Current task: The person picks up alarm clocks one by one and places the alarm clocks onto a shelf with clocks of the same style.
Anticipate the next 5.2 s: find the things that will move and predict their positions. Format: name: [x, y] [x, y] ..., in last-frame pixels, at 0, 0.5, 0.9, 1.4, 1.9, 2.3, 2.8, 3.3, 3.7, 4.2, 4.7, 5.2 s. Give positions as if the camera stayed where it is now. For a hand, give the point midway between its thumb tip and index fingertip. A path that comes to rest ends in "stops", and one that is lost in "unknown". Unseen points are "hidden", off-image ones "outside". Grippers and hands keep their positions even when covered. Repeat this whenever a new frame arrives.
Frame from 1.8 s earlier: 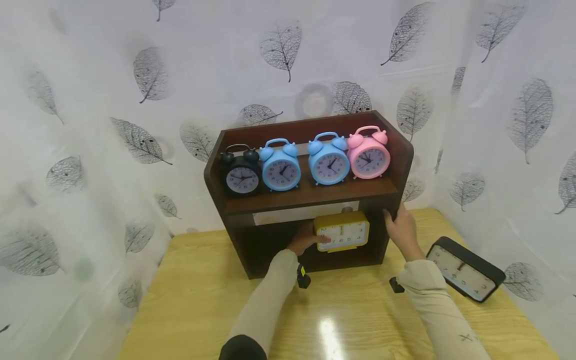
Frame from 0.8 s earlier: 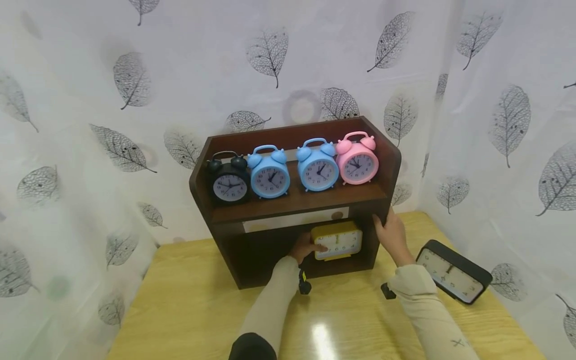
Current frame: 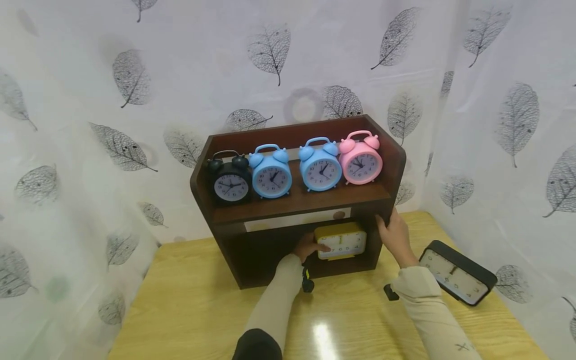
left hand: [330, 245] [330, 245] [332, 244] [332, 243] [333, 242] [330, 233] [325, 227] [314, 233] [294, 253] [231, 257] [212, 241] [222, 224]

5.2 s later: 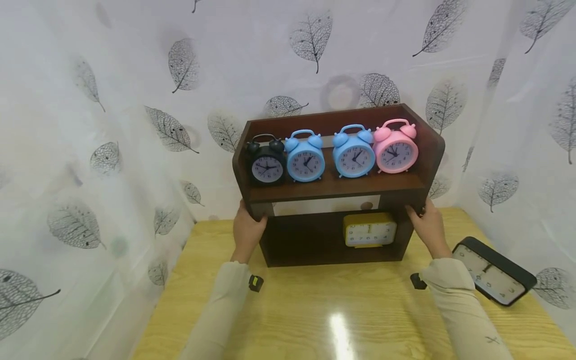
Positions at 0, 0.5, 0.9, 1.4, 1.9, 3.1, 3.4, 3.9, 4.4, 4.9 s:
right hand: [413, 200] [425, 204] [447, 223] [474, 234] [476, 233] [467, 243] [467, 246] [466, 249] [462, 249] [475, 252]

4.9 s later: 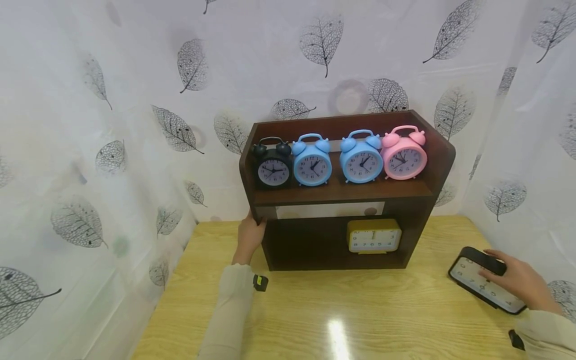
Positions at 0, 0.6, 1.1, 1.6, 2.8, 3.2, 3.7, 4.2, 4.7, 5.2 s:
right hand: [482, 261] [483, 263] [491, 269] [495, 271] [509, 278] [505, 289] [504, 292] [503, 296] [501, 296] [498, 291]

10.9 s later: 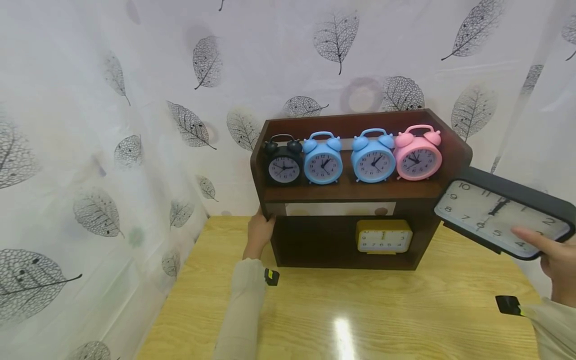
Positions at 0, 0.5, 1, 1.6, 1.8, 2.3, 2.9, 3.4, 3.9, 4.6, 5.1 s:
black rectangular alarm clock: hidden [481, 211] [446, 211] [409, 214] [398, 216] [374, 220] [353, 224] [341, 228] [332, 234] [327, 234] [326, 231]

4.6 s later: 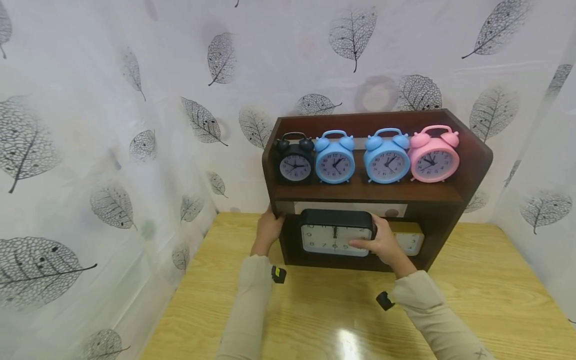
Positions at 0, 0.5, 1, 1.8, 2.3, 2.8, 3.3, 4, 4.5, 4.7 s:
black rectangular alarm clock: [337, 234] [336, 231] [334, 225] [330, 220] [328, 219] [327, 218] [325, 218] [325, 220] stops
right hand: [350, 232] [348, 228] [347, 217] [346, 208] [343, 208] [340, 209] [340, 207] [339, 213] stops

